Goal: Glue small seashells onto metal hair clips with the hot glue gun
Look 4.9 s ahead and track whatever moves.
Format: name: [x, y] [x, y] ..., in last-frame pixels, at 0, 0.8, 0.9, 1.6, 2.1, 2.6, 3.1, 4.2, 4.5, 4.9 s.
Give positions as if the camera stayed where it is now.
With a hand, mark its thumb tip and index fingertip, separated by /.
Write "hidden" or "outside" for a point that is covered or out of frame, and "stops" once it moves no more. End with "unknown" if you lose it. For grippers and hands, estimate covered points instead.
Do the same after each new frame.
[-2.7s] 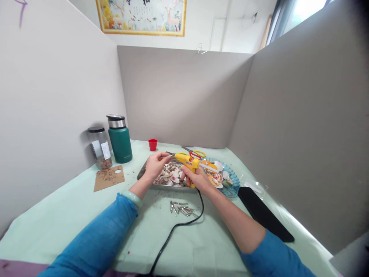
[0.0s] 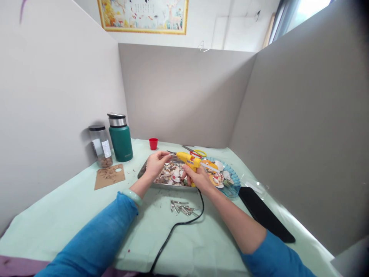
yellow hot glue gun: [189, 160] [187, 160] [188, 160] [188, 160] [187, 160] [202, 153] stops
small seashell: [171, 155] [170, 155] [171, 156] [171, 155] [170, 155] [183, 160] stops
left hand: [172, 155]/[170, 155] [172, 156]/[171, 155] [172, 156]/[171, 155] [172, 155]/[171, 155] [172, 155]/[170, 154] [183, 161]/[182, 161] stops
right hand: [183, 165]/[183, 177] [181, 167]/[182, 178] [182, 166]/[183, 178] [182, 166]/[182, 178] [181, 167]/[182, 178] [190, 162]/[193, 155] stops

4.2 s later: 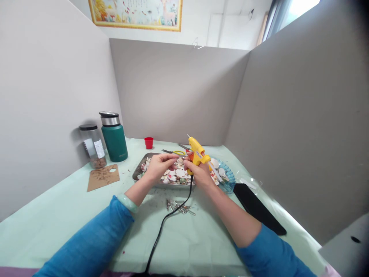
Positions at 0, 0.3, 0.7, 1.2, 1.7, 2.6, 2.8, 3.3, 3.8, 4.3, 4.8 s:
left hand: [178, 160]/[179, 157] [178, 160]/[179, 158] [177, 160]/[179, 158] [177, 162]/[178, 160] [178, 160]/[176, 162] [178, 162]/[177, 162] [178, 162]/[176, 162] stops

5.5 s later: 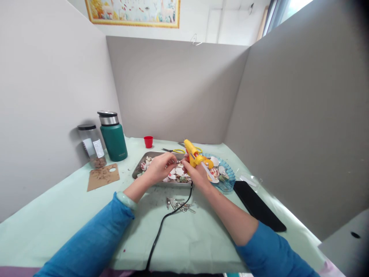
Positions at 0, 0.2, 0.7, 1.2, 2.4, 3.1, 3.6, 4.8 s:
left hand: [175, 165]/[176, 164] [174, 164]/[176, 165] [175, 163]/[174, 163] [176, 160]/[172, 158] [179, 165]/[176, 160] [179, 166]/[175, 161] [177, 167]/[175, 165] [180, 168]/[179, 162]

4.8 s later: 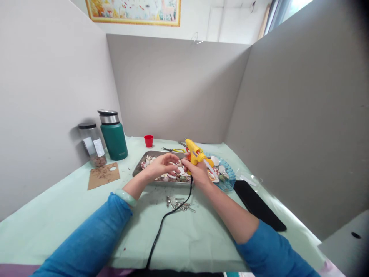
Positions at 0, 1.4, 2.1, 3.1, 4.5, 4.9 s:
left hand: [180, 168]/[179, 161] [175, 159]/[174, 158] [177, 162]/[176, 162] [180, 165]/[178, 166] [180, 165]/[178, 167] [177, 166]/[178, 168]

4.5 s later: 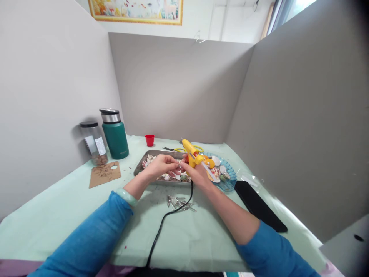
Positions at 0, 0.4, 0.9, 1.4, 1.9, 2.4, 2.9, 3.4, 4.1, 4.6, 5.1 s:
left hand: [181, 165]/[179, 167] [178, 165]/[179, 167] [178, 164]/[178, 167] [177, 163]/[177, 165] [176, 160]/[176, 165] [160, 155]/[162, 156] [155, 162]/[156, 161] [158, 161]/[163, 158] [157, 159]/[158, 158] [157, 163]/[160, 160] [148, 159]/[154, 156]

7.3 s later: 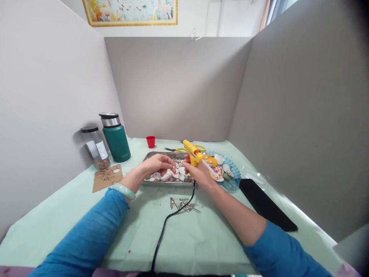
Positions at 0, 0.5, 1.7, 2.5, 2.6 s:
yellow hot glue gun: [193, 152] [192, 153] [194, 152] [186, 157] [186, 157]
small seashell: [174, 165] [173, 162] [177, 160] [166, 154] [166, 154]
left hand: [175, 168]/[175, 167] [174, 164]/[172, 164] [179, 161]/[176, 162] [169, 153]/[165, 153] [168, 153]/[165, 153]
right hand: [183, 163]/[185, 158] [182, 164]/[183, 158] [184, 161]/[186, 157] [180, 162]/[179, 172] [180, 162]/[179, 170]

